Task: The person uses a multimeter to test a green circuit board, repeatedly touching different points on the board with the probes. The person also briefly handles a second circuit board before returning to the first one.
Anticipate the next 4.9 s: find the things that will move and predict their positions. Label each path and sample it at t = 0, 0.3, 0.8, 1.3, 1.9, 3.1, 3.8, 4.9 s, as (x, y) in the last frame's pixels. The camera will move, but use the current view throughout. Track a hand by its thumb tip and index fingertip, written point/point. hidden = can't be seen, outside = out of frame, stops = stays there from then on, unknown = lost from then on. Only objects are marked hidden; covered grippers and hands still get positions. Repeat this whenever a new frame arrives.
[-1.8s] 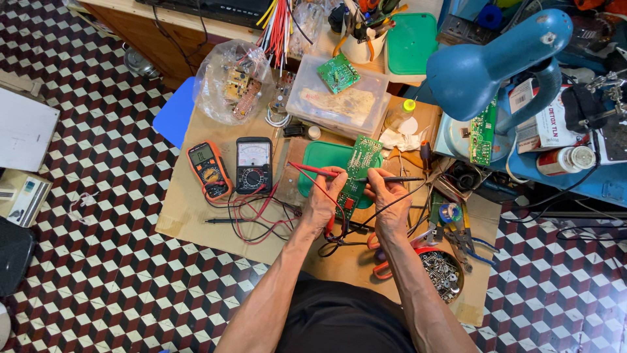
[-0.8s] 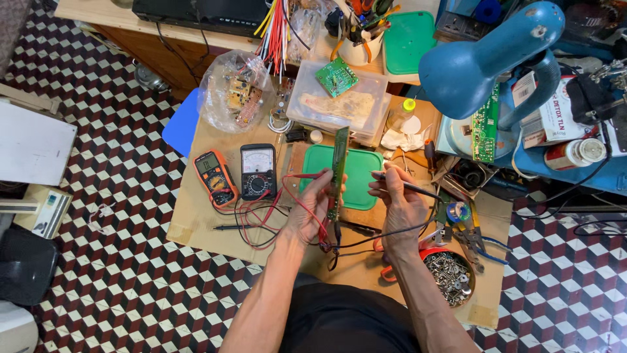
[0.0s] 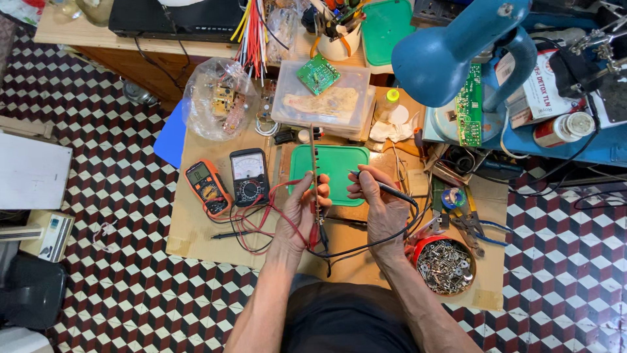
long green and orange circuit board: (315, 176) (310, 178) (326, 179) (333, 180) stops
black multimeter probe: (388, 189) (384, 190) (384, 188) (371, 181) stops
left hand: (306, 175)/(321, 178) (302, 175)/(315, 175) (315, 180)/(316, 176) (321, 177)/(326, 172) stops
right hand: (365, 175)/(359, 166) (362, 179)/(355, 171) (363, 179)/(359, 168) (349, 179)/(347, 170) (349, 180)/(347, 172) (352, 180)/(351, 173) (351, 179)/(352, 177) (348, 182)/(350, 179)

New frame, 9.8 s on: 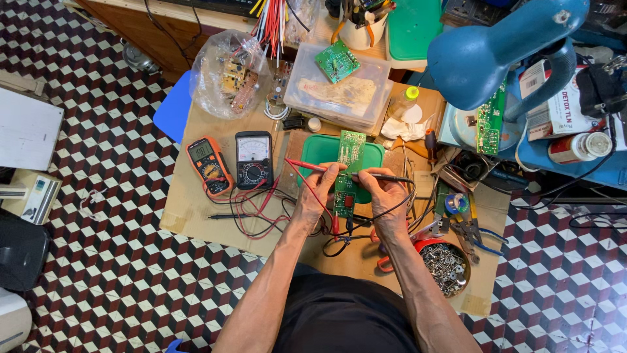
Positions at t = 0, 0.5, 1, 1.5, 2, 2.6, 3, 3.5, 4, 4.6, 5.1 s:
red multimeter probe: (312, 167) (314, 165) (316, 164) (316, 164) (321, 161) (321, 159) (320, 159) (318, 159) (315, 159) (306, 162) (308, 161)

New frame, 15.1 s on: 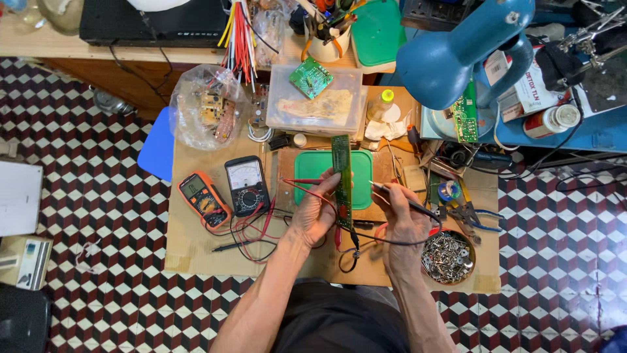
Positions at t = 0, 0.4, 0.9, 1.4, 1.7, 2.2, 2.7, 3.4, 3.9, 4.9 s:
long green and orange circuit board: (343, 182) (334, 168) (356, 147) (359, 147) (357, 148) (357, 153) stops
red multimeter probe: (309, 181) (308, 175) (336, 159) (335, 159) (334, 161) (330, 165) stops
black multimeter probe: (411, 204) (377, 209) (357, 188) (355, 181) (353, 182) (353, 184) (361, 176) stops
left hand: (335, 178)/(340, 169) (326, 161)/(343, 145) (352, 147)/(365, 135) (358, 149)/(375, 138) (356, 150)/(370, 139) (358, 158)/(370, 143) (356, 157)/(372, 147) (353, 158)/(366, 146) stops
right hand: (397, 194)/(390, 186) (366, 205)/(368, 189) (355, 192)/(360, 160) (353, 184)/(360, 159) (347, 187)/(358, 161) (353, 189)/(358, 164) (355, 174)/(363, 161) (351, 176)/(359, 164) stops

